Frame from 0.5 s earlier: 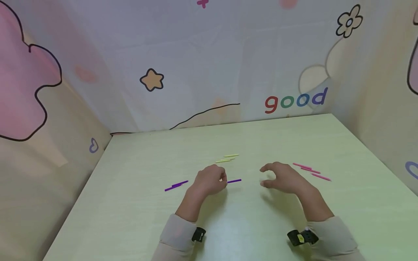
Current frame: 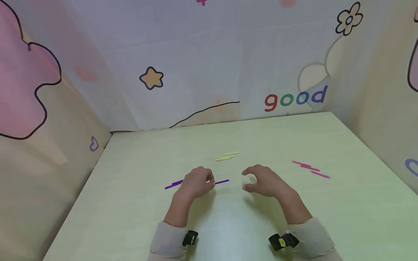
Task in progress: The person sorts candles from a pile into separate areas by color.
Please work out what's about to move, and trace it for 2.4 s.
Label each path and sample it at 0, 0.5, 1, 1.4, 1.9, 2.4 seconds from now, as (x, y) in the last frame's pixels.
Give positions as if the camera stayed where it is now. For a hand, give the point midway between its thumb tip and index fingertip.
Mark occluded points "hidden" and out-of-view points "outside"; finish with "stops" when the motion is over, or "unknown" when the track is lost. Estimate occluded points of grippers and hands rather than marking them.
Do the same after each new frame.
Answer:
purple candle: (221, 182) (201, 184) (184, 187) (176, 188) stops
left hand: (214, 182) (197, 183) (180, 186) (172, 187) stops
right hand: (244, 178) (227, 180) (214, 180) (204, 181) (202, 180) (209, 180)

